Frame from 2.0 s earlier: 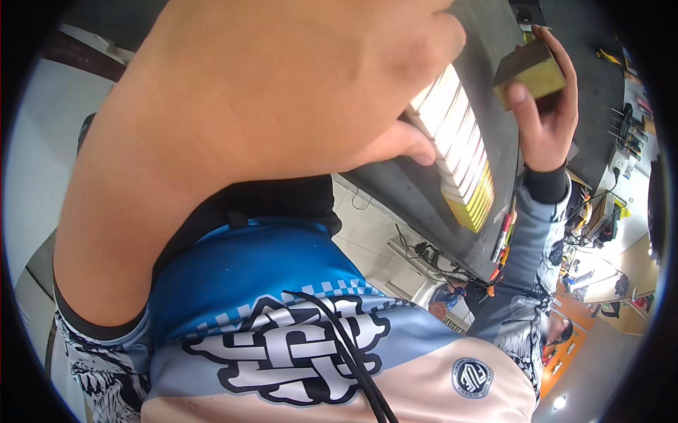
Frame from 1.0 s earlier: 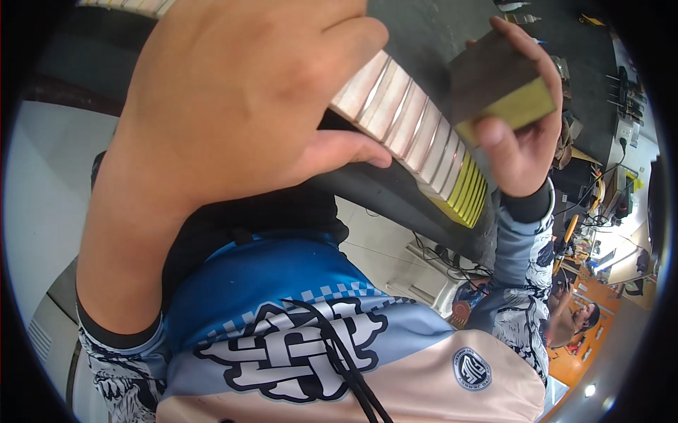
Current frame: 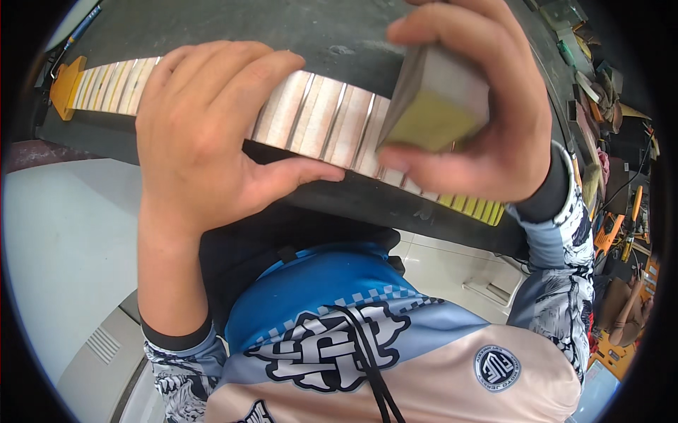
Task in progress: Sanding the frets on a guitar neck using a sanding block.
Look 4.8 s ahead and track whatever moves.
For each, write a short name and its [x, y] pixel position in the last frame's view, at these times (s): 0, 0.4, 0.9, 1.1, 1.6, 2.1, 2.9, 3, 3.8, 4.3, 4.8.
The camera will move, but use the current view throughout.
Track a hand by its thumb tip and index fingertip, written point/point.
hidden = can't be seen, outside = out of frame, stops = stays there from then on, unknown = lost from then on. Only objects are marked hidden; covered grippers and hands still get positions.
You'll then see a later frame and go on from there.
gray and yellow sanding block: [434, 102] [401, 172] [432, 33] [423, 41] [418, 124] [419, 94] [392, 145] [400, 122] [420, 37] [462, 41] [525, 95]
left hand: [307, 135]/[290, 61] [312, 134]/[286, 60] [322, 152]/[290, 53] [313, 152]/[283, 52] [302, 147]/[282, 50] [298, 124]/[281, 45] [321, 128]/[282, 44] [321, 132]/[281, 44] [323, 133]/[286, 45] [330, 156]/[317, 49] [371, 144]/[360, 45]
right hand: [395, 170]/[375, 66] [380, 202]/[356, 152] [400, 68]/outside [394, 34]/outside [425, 151]/[400, 21] [419, 156]/[404, 48] [392, 121]/[367, 26] [384, 122]/[354, 28] [427, 17]/outside [457, 76]/[478, 14] [504, 164]/[533, 69]

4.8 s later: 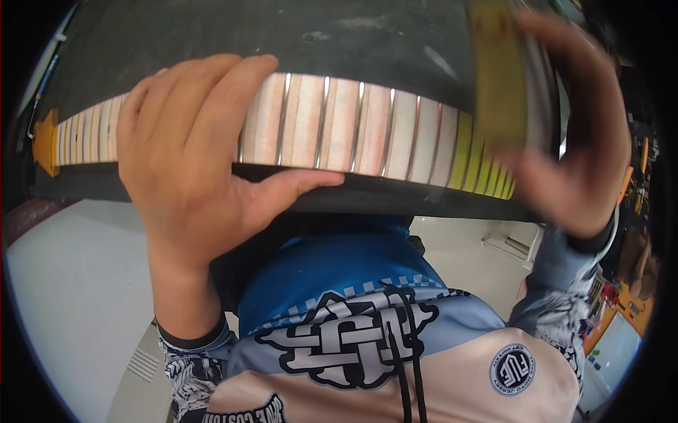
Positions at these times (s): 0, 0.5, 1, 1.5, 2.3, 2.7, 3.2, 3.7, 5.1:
gray and yellow sanding block: [511, 76] [445, 287] [429, 286] [339, 250] [318, 217] [326, 208] [326, 185] [322, 222] [386, 246]
left hand: [322, 171]/[270, 67] [283, 188]/[238, 76] [279, 196]/[246, 97] [278, 196]/[246, 94] [259, 187]/[197, 79] [266, 188]/[195, 76] [275, 193]/[193, 71] [271, 192]/[193, 74] [279, 192]/[220, 80]
right hand: [488, 170]/[519, 38] [380, 330]/[495, 223] [381, 312]/[449, 266] [322, 295]/[345, 233] [292, 256]/[329, 172] [300, 237]/[334, 155] [293, 238]/[338, 154] [291, 251]/[336, 173] [379, 283]/[397, 196]

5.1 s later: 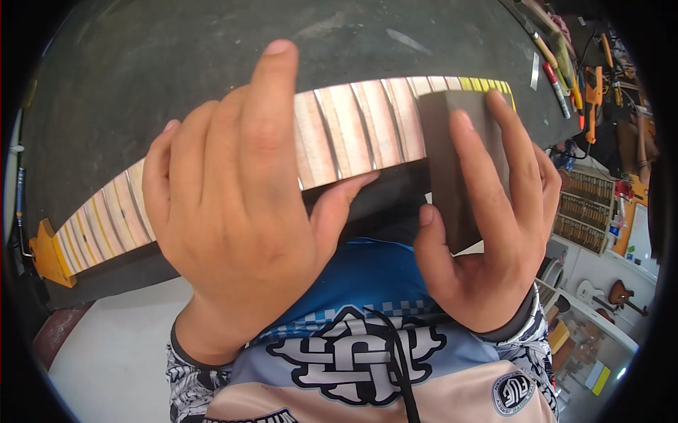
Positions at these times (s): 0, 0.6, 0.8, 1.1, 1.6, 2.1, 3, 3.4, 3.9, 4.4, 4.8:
gray and yellow sanding block: [462, 167] [495, 128] [492, 129] [478, 128] [459, 109] [451, 180] [426, 79] [410, 54] [460, 192] [429, 76] [434, 65]
left hand: [342, 162]/[301, 45] [360, 159]/[319, 44] [347, 164]/[314, 50] [337, 163]/[301, 57] unknown
right hand: [460, 207]/[463, 120] [469, 167]/[515, 69] [471, 164]/[507, 78] [457, 178]/[502, 89] [433, 153]/[547, 72] [426, 209]/[503, 134] [416, 118]/[476, 27] [413, 118]/[452, 21] [427, 190]/[498, 121] [420, 129]/[475, 32] [421, 118]/[461, 7]

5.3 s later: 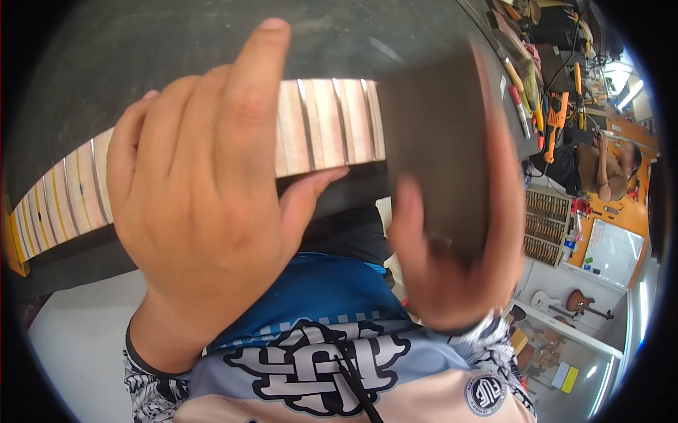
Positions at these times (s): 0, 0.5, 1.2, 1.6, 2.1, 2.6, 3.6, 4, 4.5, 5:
gray and yellow sanding block: [440, 153] [455, 189] [366, 32] [283, 36] [305, 38] [312, 84] [295, 62] [312, 115] [311, 121] [305, 97]
left hand: [274, 153]/[263, 46] [307, 154]/[305, 31] [235, 157]/[187, 83] [198, 171]/[150, 107] [241, 180]/[172, 87] [232, 168]/[169, 99] [233, 160]/[166, 94] [234, 162]/[163, 94] [234, 165]/[164, 93] [239, 175]/[163, 94]
right hand: [405, 176]/[482, 94] [417, 195]/[497, 123] [385, 52]/[379, 4] [295, 67]/[270, 3] [341, 81]/[293, 28] [364, 158]/[295, 98] [333, 148]/[279, 73] [348, 169]/[283, 113] [354, 181]/[289, 116] [361, 179]/[299, 109]

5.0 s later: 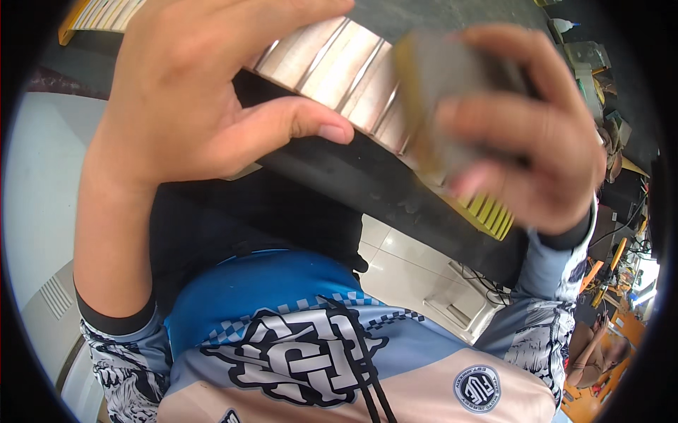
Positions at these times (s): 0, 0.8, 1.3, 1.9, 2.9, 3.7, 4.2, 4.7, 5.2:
gray and yellow sanding block: [458, 104] [483, 64] [453, 99] [500, 120] [468, 139] [464, 104] [545, 60] [526, 61] [505, 76]
left hand: [343, 129]/[345, 8] [321, 146]/[341, 10] [335, 148]/[333, 14] [355, 153]/[344, 25] [369, 176]/[361, 36] [344, 162]/[362, 22] [345, 163]/[360, 25] [329, 174]/[344, 25] [335, 173]/[350, 19]
right hand: [453, 206]/[447, 109] [484, 146]/[482, 72] [481, 198]/[470, 102] [516, 169]/[524, 128] [497, 190]/[500, 141] [477, 162]/[475, 146] [515, 129]/[542, 11] [483, 136]/[514, 26] [448, 186]/[484, 30]

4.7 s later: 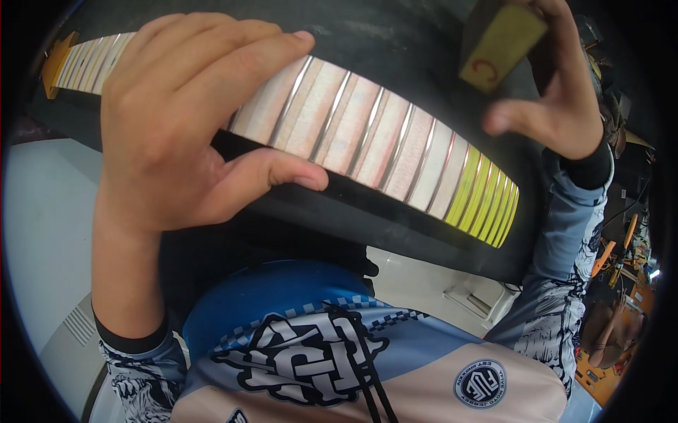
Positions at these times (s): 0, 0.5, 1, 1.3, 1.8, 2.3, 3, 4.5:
gray and yellow sanding block: [502, 42] [470, 63] [463, 123] [458, 80] [450, 169] [445, 180] [424, 214] [464, 112]
left hand: [313, 181]/[308, 36] [318, 179]/[312, 30] [322, 179]/[312, 33] [322, 174]/[316, 31] [337, 141]/[310, 27] [326, 143]/[304, 24] [326, 145]/[301, 29] [333, 142]/[304, 28]
right hand: [468, 126]/[484, 8] [426, 182]/[444, 18] [392, 174]/[434, 40] [404, 103]/[431, 22] [408, 101]/[441, 1] [408, 146]/[427, 70] [402, 171]/[415, 56] [401, 183]/[402, 21]

